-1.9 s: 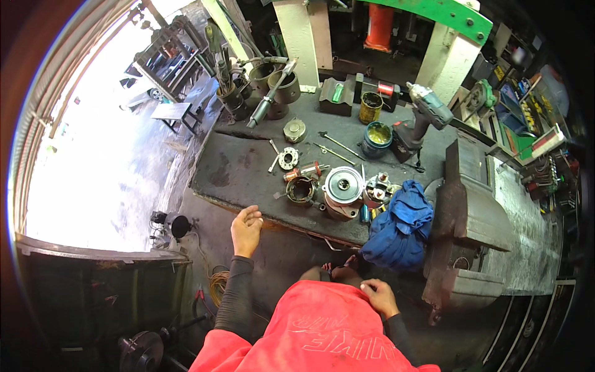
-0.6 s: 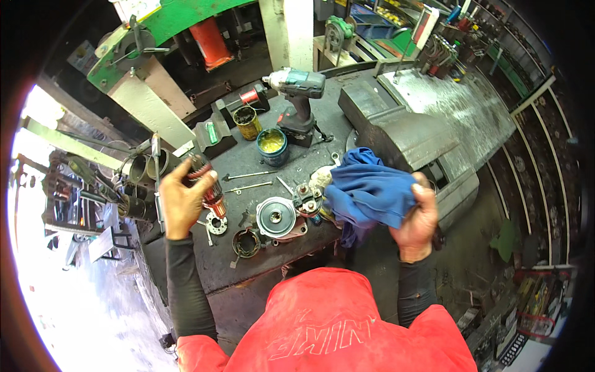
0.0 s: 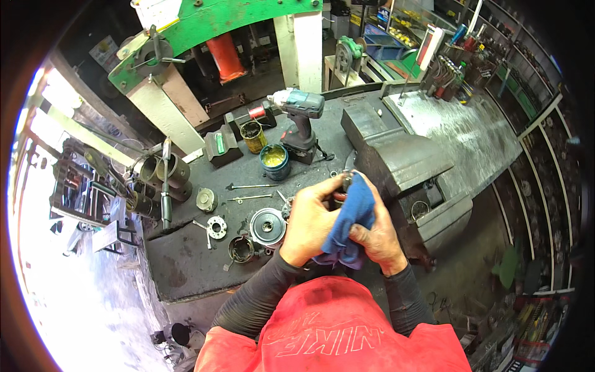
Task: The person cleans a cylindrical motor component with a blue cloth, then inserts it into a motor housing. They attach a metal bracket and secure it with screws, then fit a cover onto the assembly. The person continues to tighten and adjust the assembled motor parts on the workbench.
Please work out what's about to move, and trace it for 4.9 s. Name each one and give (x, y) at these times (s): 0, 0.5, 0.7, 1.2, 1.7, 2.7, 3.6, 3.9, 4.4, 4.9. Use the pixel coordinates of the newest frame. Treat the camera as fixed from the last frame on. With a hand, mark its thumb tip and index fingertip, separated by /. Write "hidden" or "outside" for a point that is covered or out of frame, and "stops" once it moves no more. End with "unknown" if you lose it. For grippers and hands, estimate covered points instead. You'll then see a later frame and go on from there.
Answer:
cylindrical motor armature with copper commutator: (340, 195) hidden hidden hidden hidden hidden (358, 234) (363, 201) (326, 188) (349, 197)
blue cloth: (351, 223) (387, 250) (385, 243) (382, 246) (347, 263) (319, 218) (338, 232) (344, 214) (385, 217) (335, 189)
left hand: (360, 205)/(354, 175) (351, 250)/(354, 235) (328, 233)/(337, 238) (296, 291)/(313, 284) (298, 266)/(334, 258) (340, 211)/(335, 206) (356, 204)/(351, 177) (350, 170)/(351, 155) (292, 158)/(309, 149) (311, 215)/(320, 186)

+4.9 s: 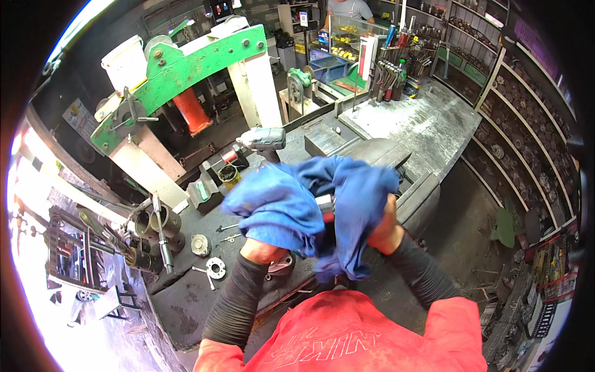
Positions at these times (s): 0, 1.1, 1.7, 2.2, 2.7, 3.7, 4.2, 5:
cylindrical motor armature with copper commutator: (324, 206) (337, 221) (356, 250) (344, 240) (333, 230) (297, 205) (316, 183) (302, 206)
blue cloth: (311, 205) (352, 213) (339, 238) (319, 262) (322, 252) (332, 208) (304, 218) (335, 203)
left hand: (297, 233)/(299, 206) (324, 250)/(328, 233) (334, 277)/(336, 238) (315, 276)/(317, 242) (306, 241)/(305, 219) (295, 220)/(296, 200) (302, 224)/(288, 207) (255, 212)/(284, 190)
right hand: (346, 205)/(344, 181) (373, 169)/(361, 160) (340, 185)/(326, 183) (319, 231)/(316, 213) (370, 200)/(382, 190) (388, 195)/(375, 174) (311, 239)/(316, 212) (366, 216)/(382, 190)

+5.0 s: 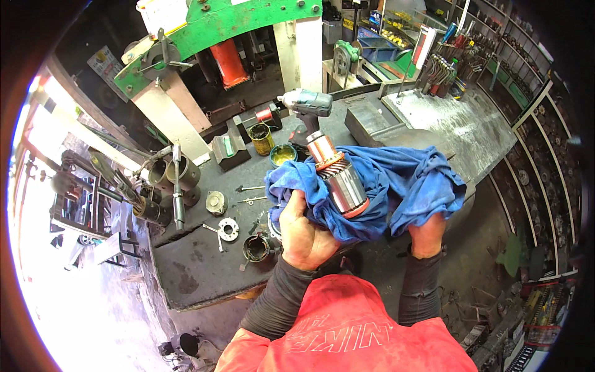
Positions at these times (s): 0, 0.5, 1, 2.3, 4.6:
cylindrical motor armature with copper commutator: (341, 181) (354, 179) (370, 184) hidden hidden
blue cloth: (377, 186) (369, 200) (343, 212) (371, 178) (410, 199)
left hand: (292, 178)/(330, 161) (314, 188)/(336, 171) (322, 210)/(321, 192) (381, 188)/(378, 169) (425, 156)/(423, 143)
right hand: (400, 207)/(422, 185) (383, 216)/(404, 186) (368, 219)/(373, 193) (372, 181)/(370, 157) (393, 169)/(406, 143)

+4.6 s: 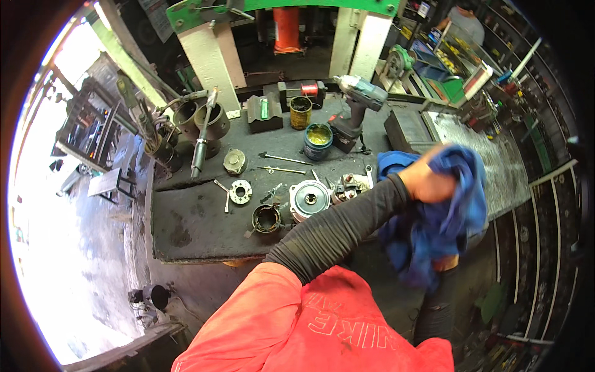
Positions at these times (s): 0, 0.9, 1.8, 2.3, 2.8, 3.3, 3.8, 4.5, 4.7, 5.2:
cylindrical motor armature with copper commutator: hidden (417, 197) (389, 180) (406, 168) (427, 209) (433, 234) (334, 189) (223, 262) (224, 253) (249, 194)
blue cloth: (435, 214) (388, 182) (370, 165) (365, 150) (408, 166) (394, 186) (372, 188) stops
left hand: (462, 180)/(463, 167) (403, 135)/(407, 127) (367, 127)/(382, 125) (386, 144)/(387, 132) (424, 169)/(432, 155) (404, 177)/(400, 166) (324, 188)/(323, 168) (204, 260)/(208, 251) (207, 256)/(206, 246) (230, 194)/(232, 179)
right hand: (429, 181)/(448, 162) (398, 220)/(403, 219) (418, 253)/(430, 227) (418, 196)/(401, 179) (414, 218)/(431, 195) (455, 252)/(423, 237) (346, 226)/(346, 183) (339, 150)/(337, 147) (330, 152)/(327, 150) (316, 221)/(292, 195)

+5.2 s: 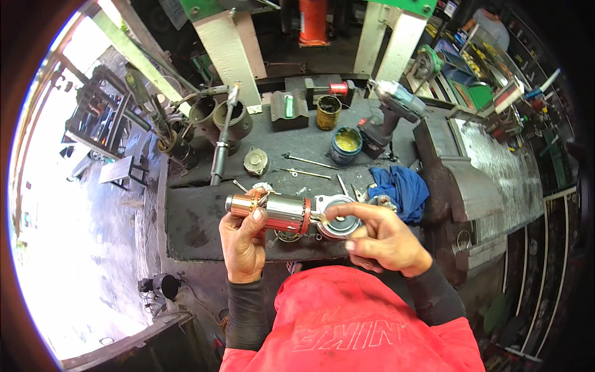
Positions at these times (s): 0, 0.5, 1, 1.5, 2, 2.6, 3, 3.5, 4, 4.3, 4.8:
cylindrical motor armature with copper commutator: (277, 211) (279, 212) (284, 211) (284, 223) (286, 213) (293, 204) (312, 204) (321, 211) (323, 213) (322, 210) (327, 217)
left hand: (258, 212)/(258, 192) (261, 214)/(258, 194) (269, 212)/(262, 197) (277, 238)/(270, 206) (269, 218)/(269, 196) (293, 207)/(281, 187) (334, 218)/(321, 187) (344, 228)/(344, 194) (341, 236)/(348, 199) (348, 222)/(333, 193) (338, 233)/(342, 200)
right hand: (349, 248)/(326, 216) (347, 263)/(326, 228) (340, 255)/(331, 215) (352, 252)/(334, 224) (344, 259)/(344, 225) (366, 260)/(367, 233) (405, 251)/(415, 227) (402, 247)/(411, 225) (406, 228)/(408, 210) (405, 208)/(405, 192) (401, 202)/(399, 186)

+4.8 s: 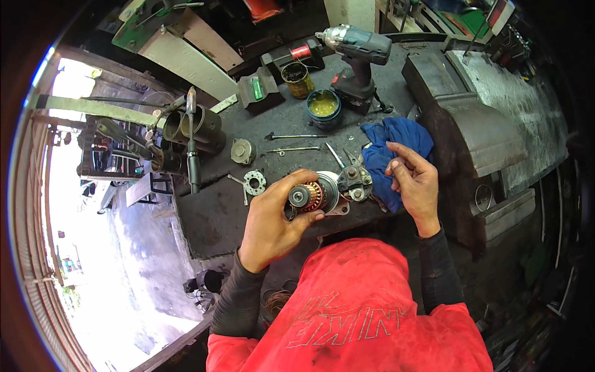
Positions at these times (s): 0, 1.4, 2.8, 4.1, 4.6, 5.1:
blue cloth: (392, 153) (392, 153) (403, 168) (407, 307) (407, 322) (422, 306)
hollow steel cylindrical motor casing: (283, 214) (283, 214) (268, 221) (400, 283) (409, 299) (439, 281)
left hand: (315, 216)/(311, 179) (335, 211)/(308, 174) (267, 221)/(268, 203) (424, 274)/(404, 249) (432, 297)/(413, 261) (376, 264)/(379, 255)
right hand: (393, 163)/(387, 144) (351, 126)/(338, 110) (445, 162)/(443, 163) (407, 276)/(419, 257) (402, 278)/(415, 251) (432, 302)/(440, 275)

